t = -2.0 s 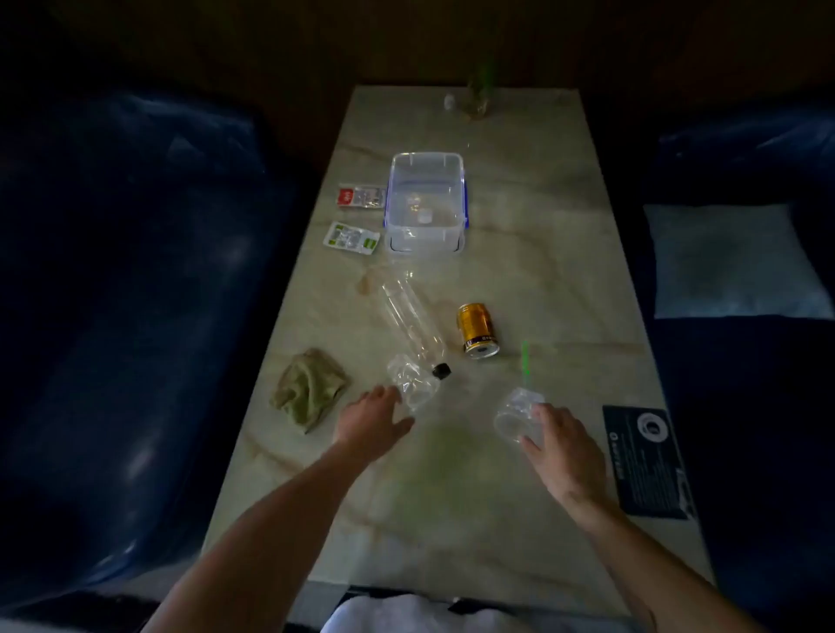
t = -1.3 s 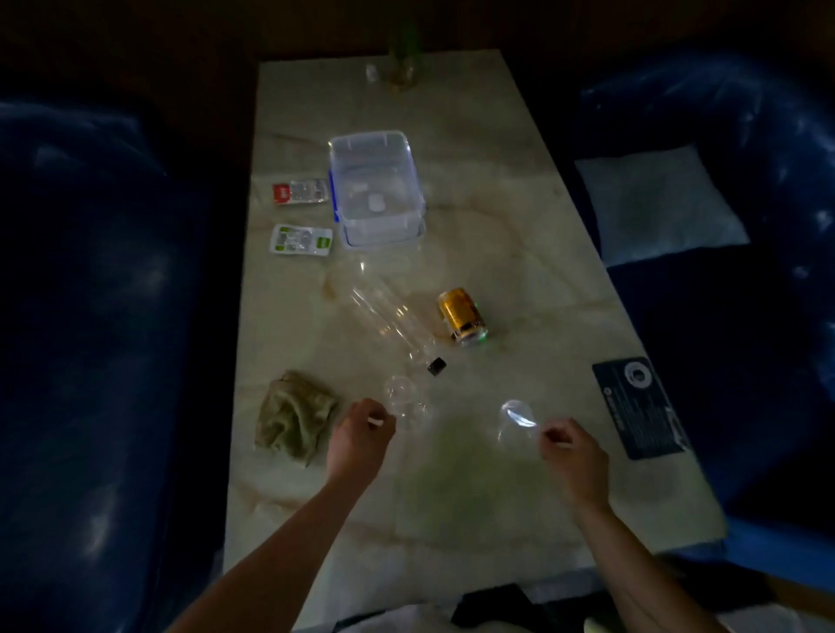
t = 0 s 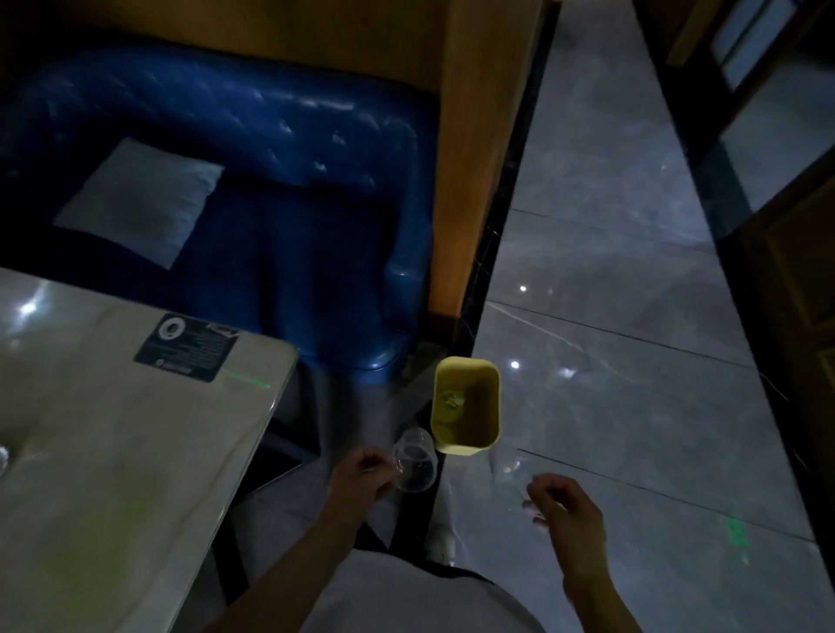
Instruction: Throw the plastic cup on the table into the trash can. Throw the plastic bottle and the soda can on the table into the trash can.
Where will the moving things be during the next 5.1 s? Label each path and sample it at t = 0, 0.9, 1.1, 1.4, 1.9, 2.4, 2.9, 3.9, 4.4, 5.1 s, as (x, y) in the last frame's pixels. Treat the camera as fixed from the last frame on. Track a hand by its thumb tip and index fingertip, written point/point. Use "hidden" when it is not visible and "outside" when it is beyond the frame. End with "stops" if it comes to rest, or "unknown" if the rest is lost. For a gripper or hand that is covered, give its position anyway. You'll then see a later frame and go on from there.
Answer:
clear plastic cup: (415, 459) (449, 382) (451, 390) (458, 406) (452, 404) hidden hidden hidden hidden hidden
clear plastic cup: (511, 480) (498, 400) (492, 402) (487, 406) (475, 408) hidden hidden hidden hidden hidden
left hand: (392, 474)/(390, 470) (433, 383)/(431, 377) (437, 391)/(437, 386) (443, 410)/(445, 403) (443, 415)/(441, 414) (445, 385)/(447, 386) (418, 380)/(417, 386) outside outside outside
right hand: (532, 486)/(531, 485) (516, 404)/(513, 402) (506, 406)/(504, 405) (497, 411)/(497, 412) (483, 411)/(483, 417) (483, 390)/(482, 394) (476, 382)/(475, 387) (346, 535)/(342, 534) (185, 616)/(185, 607) (23, 468)/(37, 466)

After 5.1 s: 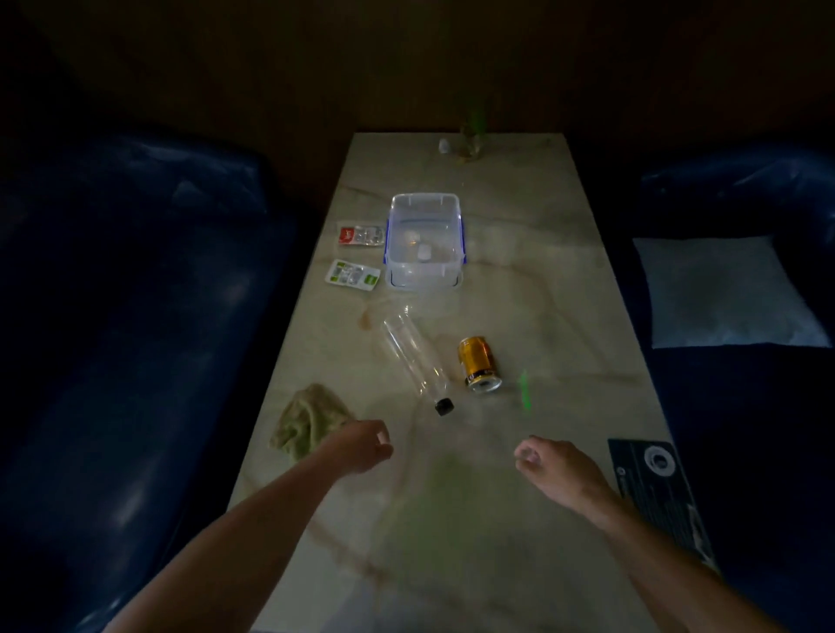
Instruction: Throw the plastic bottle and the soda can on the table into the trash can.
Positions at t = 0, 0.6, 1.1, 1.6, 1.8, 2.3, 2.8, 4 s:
clear plastic bottle with black cap: (416, 358) (416, 358) (418, 363) (416, 402) (408, 425) (402, 515) outside outside
gold soda can: (479, 364) (479, 364) (483, 367) (510, 411) (509, 450) (505, 599) outside outside
left hand: (392, 439)/(385, 436) (431, 358)/(389, 348) (435, 364)/(400, 364) (417, 401)/(407, 406) (403, 428)/(401, 429) (393, 508)/(401, 505) outside outside
right hand: (519, 452)/(518, 453) (479, 361)/(502, 355) (474, 370)/(485, 374) (510, 420)/(512, 424) (507, 462)/(510, 462) (500, 628)/(506, 611) outside outside

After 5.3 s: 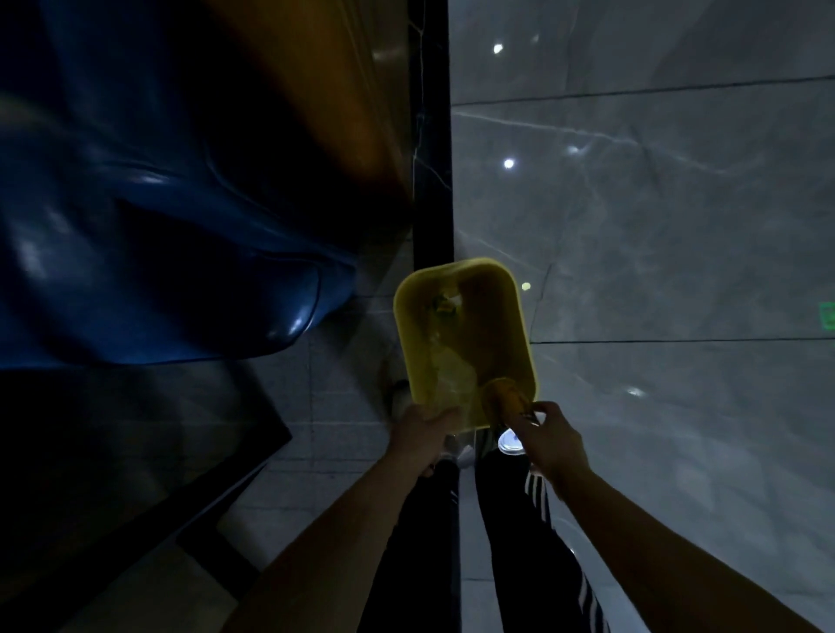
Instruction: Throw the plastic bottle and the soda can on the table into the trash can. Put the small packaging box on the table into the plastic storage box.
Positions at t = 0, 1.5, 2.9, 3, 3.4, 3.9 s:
clear plastic bottle with black cap: (451, 392) (425, 374) hidden hidden hidden hidden
gold soda can: (508, 412) (447, 356) hidden hidden hidden hidden
left hand: (460, 409)/(453, 421) (418, 444)/(412, 447) unknown
right hand: (502, 403)/(526, 405) (527, 441)/(524, 425) unknown

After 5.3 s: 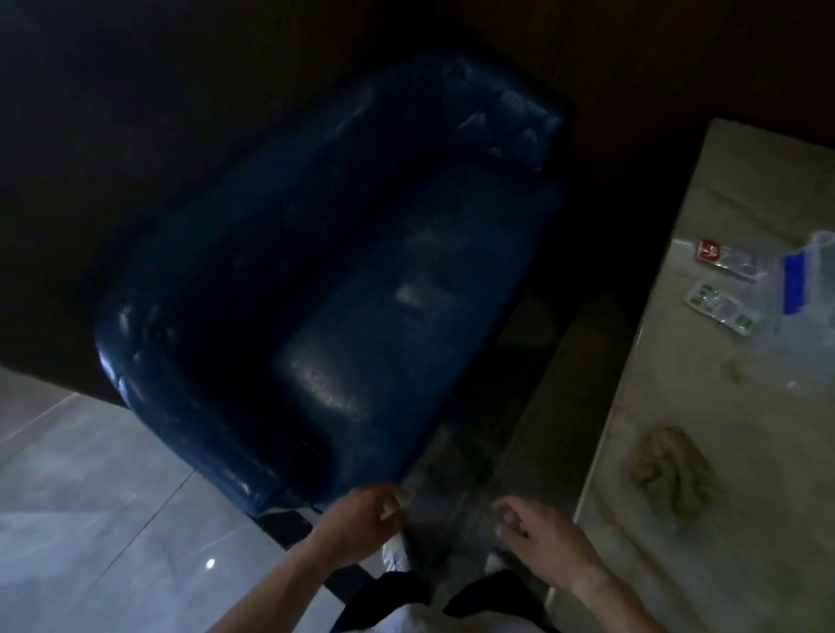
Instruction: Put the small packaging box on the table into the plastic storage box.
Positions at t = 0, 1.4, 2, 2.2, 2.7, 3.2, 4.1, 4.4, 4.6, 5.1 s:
small red and white packet: (727, 258) (727, 258) (727, 258) (727, 258) (727, 258) (730, 263) (786, 240) outside outside (834, 292)
small green and white packet: (722, 308) (722, 308) (722, 308) (722, 308) (722, 308) (718, 302) (804, 273) outside outside outside
left hand: (404, 511)/(407, 498) (594, 278)/(592, 279) (668, 234)/(668, 242) (686, 237)/(688, 245) (733, 246)/(735, 249) (735, 261)/(754, 256) (787, 229)/(802, 229) outside outside outside
right hand: (496, 524)/(490, 506) (650, 318)/(650, 315) (694, 273)/(701, 280) (699, 278)/(708, 286) (725, 292)/(748, 296) (693, 301)/(714, 300) (811, 284)/(821, 277) outside outside outside

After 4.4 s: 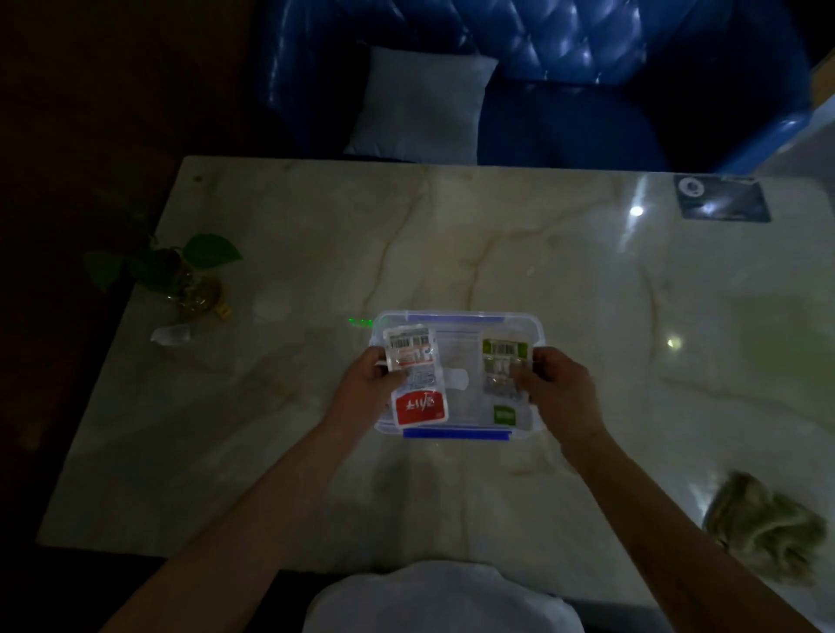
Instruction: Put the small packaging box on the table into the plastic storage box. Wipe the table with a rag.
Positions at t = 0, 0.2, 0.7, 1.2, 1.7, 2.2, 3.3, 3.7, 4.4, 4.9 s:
small red and white packet: (415, 375) (422, 365) (426, 374) (434, 376) (433, 381) (421, 376) stops
small green and white packet: (505, 380) (485, 368) (488, 378) (483, 375) (474, 368) (483, 370) (490, 377) stops
left hand: (405, 376)/(405, 363) (414, 361)/(415, 348) (419, 366)/(423, 361) (422, 377)/(409, 357) (423, 386)/(439, 363) (413, 390)/(425, 358) (437, 543)/(438, 524) (519, 594)/(512, 556) outside outside
right hand: (515, 366)/(511, 361) (500, 354)/(490, 356) (508, 367)/(493, 363) (505, 365)/(509, 342) (481, 392)/(479, 366) (475, 383)/(489, 356) (489, 570)/(490, 542) outside outside outside

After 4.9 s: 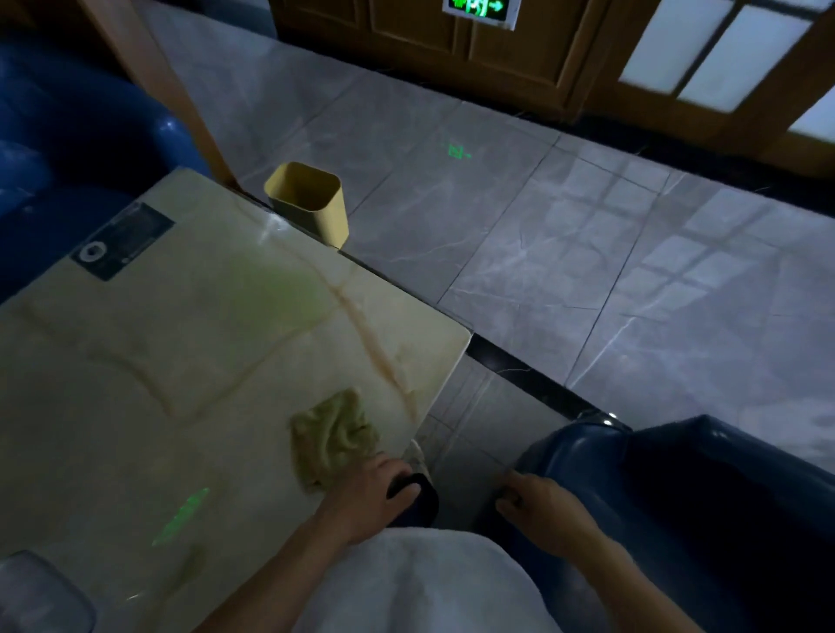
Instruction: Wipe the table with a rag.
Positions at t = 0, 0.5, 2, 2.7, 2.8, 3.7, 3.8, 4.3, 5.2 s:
crumpled green rag: (333, 439) (333, 439) (333, 439) (333, 439) (333, 439) (320, 449) (319, 447) (315, 343) (224, 366)
left hand: (418, 481)/(412, 472) (467, 391)/(460, 386) (400, 235)/(392, 244) (372, 264)/(367, 281) (373, 261)/(370, 277) (309, 417)/(301, 464) (310, 415)/(303, 463) (312, 314)/(303, 349) (226, 340)/(200, 372)
right hand: (503, 502)/(503, 494) (530, 388)/(520, 380) (418, 178)/(407, 187) (331, 213)/(326, 229) (318, 214)/(315, 229) (231, 250)/(197, 249) (232, 250)/(198, 249) (229, 248)/(197, 247) (223, 246)/(196, 248)

